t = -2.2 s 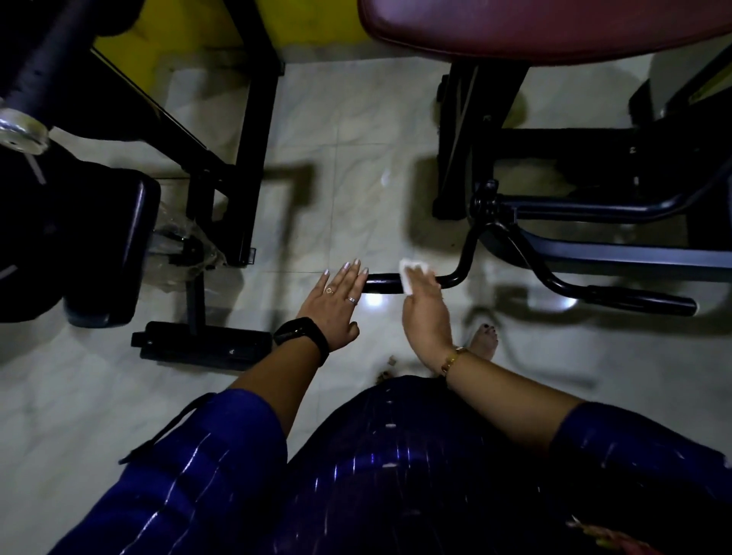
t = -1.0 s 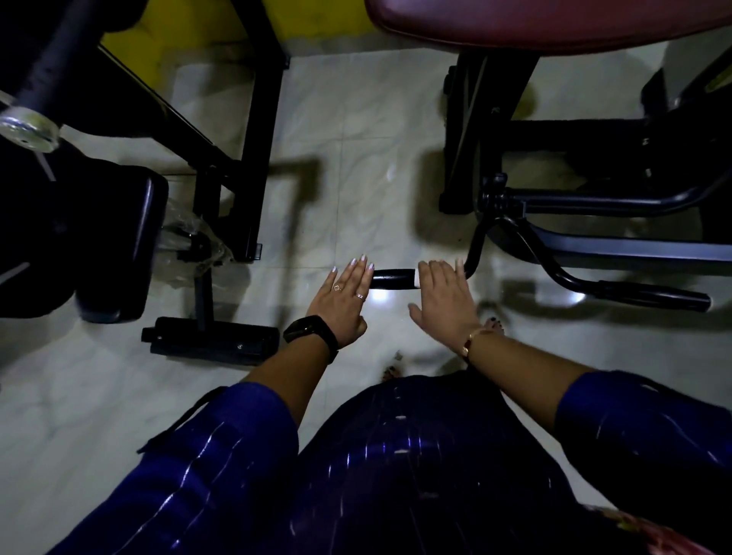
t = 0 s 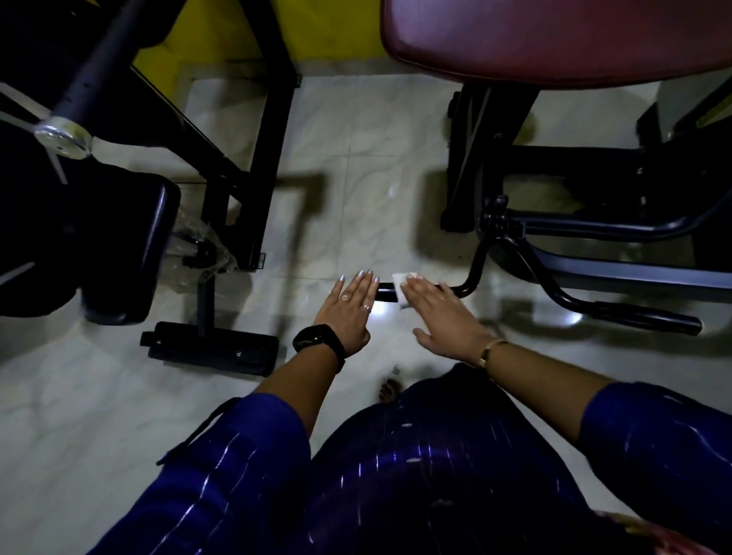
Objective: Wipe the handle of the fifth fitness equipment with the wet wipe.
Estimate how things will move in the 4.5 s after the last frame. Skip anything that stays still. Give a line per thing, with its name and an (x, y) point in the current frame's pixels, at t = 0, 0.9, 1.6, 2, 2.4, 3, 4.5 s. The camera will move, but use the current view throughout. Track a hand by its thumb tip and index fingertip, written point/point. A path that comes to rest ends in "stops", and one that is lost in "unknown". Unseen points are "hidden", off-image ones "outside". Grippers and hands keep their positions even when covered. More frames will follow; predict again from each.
white wet wipe: (404, 287) (372, 291) (356, 299) (363, 300) (371, 302) (382, 305) (402, 288)
left hand: (363, 321)/(373, 273) (346, 277)/(356, 275) (332, 274)/(340, 274) (325, 269)/(337, 272) (329, 269)/(344, 275) (324, 266)/(344, 275) (358, 318)/(360, 270)
right hand: (414, 329)/(406, 281) (376, 318)/(373, 273) (379, 302)/(354, 282) (375, 316)/(374, 307) (369, 307)/(364, 299) (397, 309)/(381, 297) (400, 309)/(402, 281)

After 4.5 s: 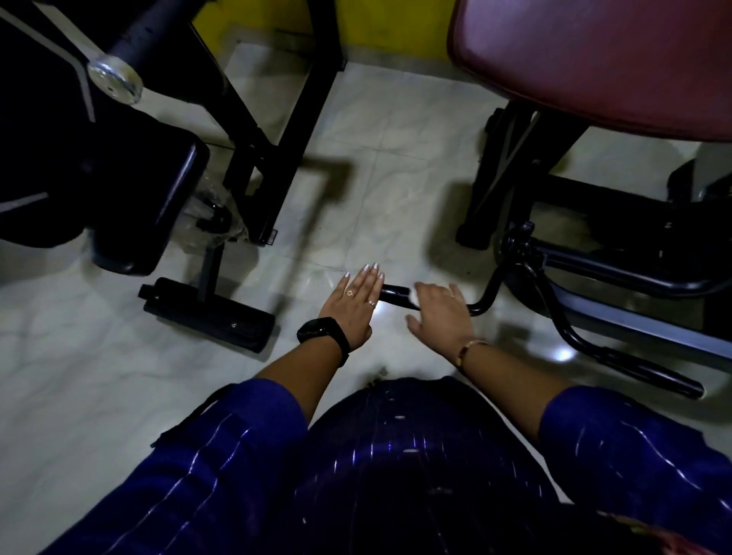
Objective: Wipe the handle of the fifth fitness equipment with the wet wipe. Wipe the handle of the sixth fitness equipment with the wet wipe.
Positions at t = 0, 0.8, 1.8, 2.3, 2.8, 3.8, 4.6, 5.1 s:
white wet wipe: (415, 295) hidden (401, 296) (394, 294) (389, 292) (382, 271) (346, 179) outside
left hand: (366, 316)/(378, 270) (369, 315)/(377, 268) (366, 314)/(375, 268) (368, 316)/(376, 268) (388, 309)/(375, 269) (356, 257)/(385, 275) (332, 174)/(341, 177) outside
right hand: (409, 316)/(416, 288) (403, 308)/(414, 296) (403, 305)/(404, 283) (390, 303)/(399, 292) (395, 307)/(399, 290) (376, 273)/(375, 281) (352, 188)/(354, 175) (346, 5)/outside

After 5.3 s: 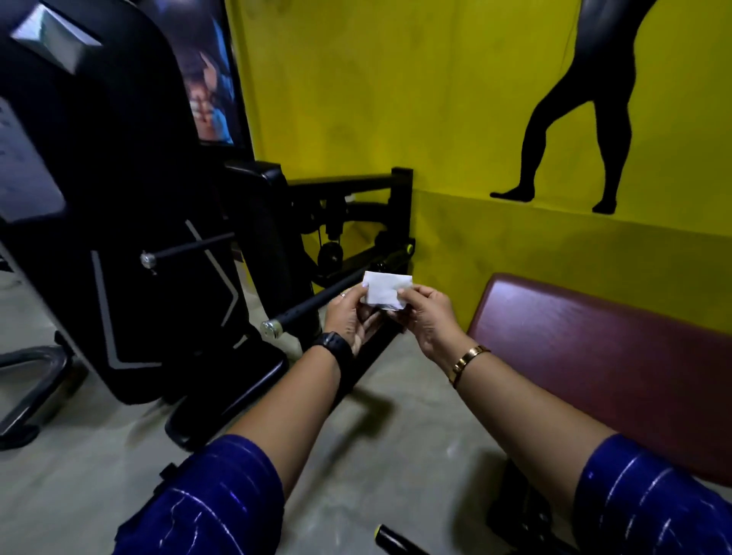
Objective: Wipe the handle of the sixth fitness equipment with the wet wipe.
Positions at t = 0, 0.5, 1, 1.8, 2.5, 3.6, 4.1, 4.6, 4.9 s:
white wet wipe: (387, 289) (375, 262) (330, 259) (287, 260) (278, 241) (272, 269) (273, 327) (264, 331) (283, 319)
left hand: (366, 290)/(373, 289) (354, 264)/(357, 257) (315, 262)/(318, 253) (273, 262)/(278, 257) (265, 244)/(269, 242) (234, 286)/(245, 279) (250, 318)/(254, 312) (252, 317)/(256, 310) (257, 314)/(252, 309)
right hand: (396, 294)/(396, 291) (389, 265)/(390, 259) (343, 258)/(344, 253) (296, 260)/(295, 257) (288, 238)/(286, 235) (277, 276)/(277, 269) (283, 329)/(258, 315) (280, 342)/(258, 317) (310, 328)/(284, 315)

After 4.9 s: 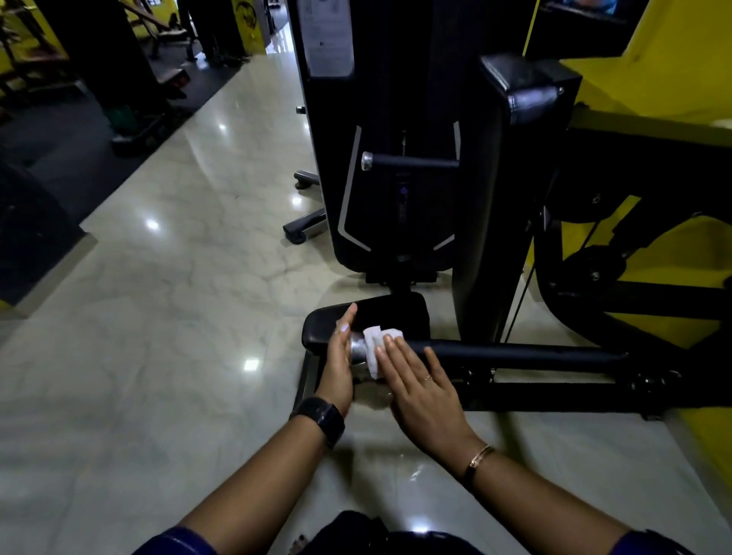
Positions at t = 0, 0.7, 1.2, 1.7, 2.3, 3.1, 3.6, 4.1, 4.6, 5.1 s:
white wet wipe: (381, 347) (403, 333) (405, 304) (425, 309) (437, 339) (418, 324) (408, 342) (447, 344) (457, 343) (467, 354)
left hand: (345, 321)/(356, 305) (356, 318)/(373, 298) (389, 312)/(405, 273) (410, 297)/(423, 292) (419, 325)/(435, 312) (358, 364)/(350, 318) (375, 369)/(355, 309) (382, 369)/(385, 308) (402, 373)/(396, 311) (402, 378)/(392, 311)
right hand: (405, 386)/(385, 343) (417, 337)/(407, 316) (407, 316)/(409, 289) (424, 315)/(417, 295) (437, 348)/(429, 329) (425, 329)/(424, 316) (433, 378)/(411, 342) (470, 374)/(456, 335) (485, 384)/(466, 335) (495, 393)/(469, 348)

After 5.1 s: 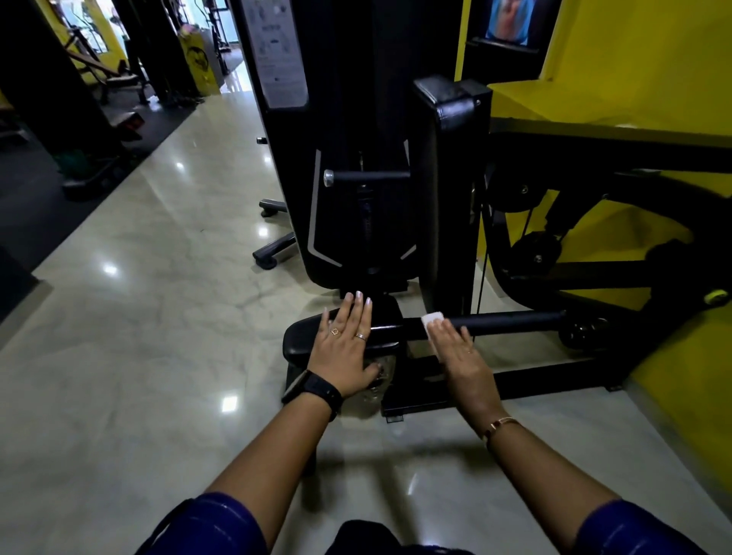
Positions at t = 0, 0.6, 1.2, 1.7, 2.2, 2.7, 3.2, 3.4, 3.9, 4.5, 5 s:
white wet wipe: (433, 326) (451, 324) (487, 330) (503, 325) (531, 318) (537, 317) (503, 315) (505, 318) (517, 321) (524, 320) (523, 319)
left hand: (380, 356)/(365, 296) (386, 360)/(368, 296) (426, 360)/(413, 304) (452, 382)/(447, 316) (474, 361)/(467, 304) (467, 374)/(466, 310) (460, 385)/(461, 317) (453, 388)/(457, 320) (456, 388)/(459, 320) (471, 376)/(463, 314) (468, 348)/(457, 307)
right hand: (461, 357)/(434, 320) (476, 358)/(457, 316) (511, 363)/(487, 327) (517, 365)/(504, 323) (524, 364)/(529, 320) (542, 347)/(551, 306) (506, 354)/(496, 317) (523, 357)/(511, 315) (537, 365)/(517, 319) (536, 363)/(531, 316) (524, 359)/(528, 315)

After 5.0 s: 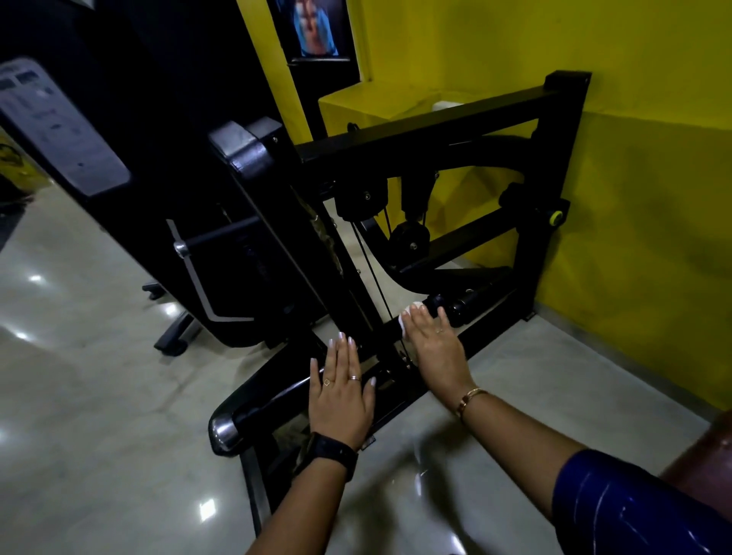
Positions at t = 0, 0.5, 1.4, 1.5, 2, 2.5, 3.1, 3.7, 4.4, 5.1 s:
white wet wipe: (408, 319) (399, 323) (364, 344) (332, 360) (322, 363) (288, 378) (220, 430) hidden hidden (243, 413)
left hand: (367, 374)/(344, 339) (366, 381)/(339, 344) (307, 427)/(282, 373) (299, 420)/(276, 376) (290, 444)/(256, 391) (258, 424)/(208, 395) (196, 439)/(211, 412) (169, 450)/(205, 418) (166, 453)/(212, 418) (241, 446)/(208, 403)
right hand: (425, 354)/(410, 314) (417, 362)/(398, 322) (389, 385)/(361, 344) (364, 399)/(328, 365) (359, 401)/(320, 368) (320, 402)/(291, 381) (256, 457)/(218, 436) (224, 443)/(220, 427) (221, 449)/(208, 435) (286, 438)/(239, 423)

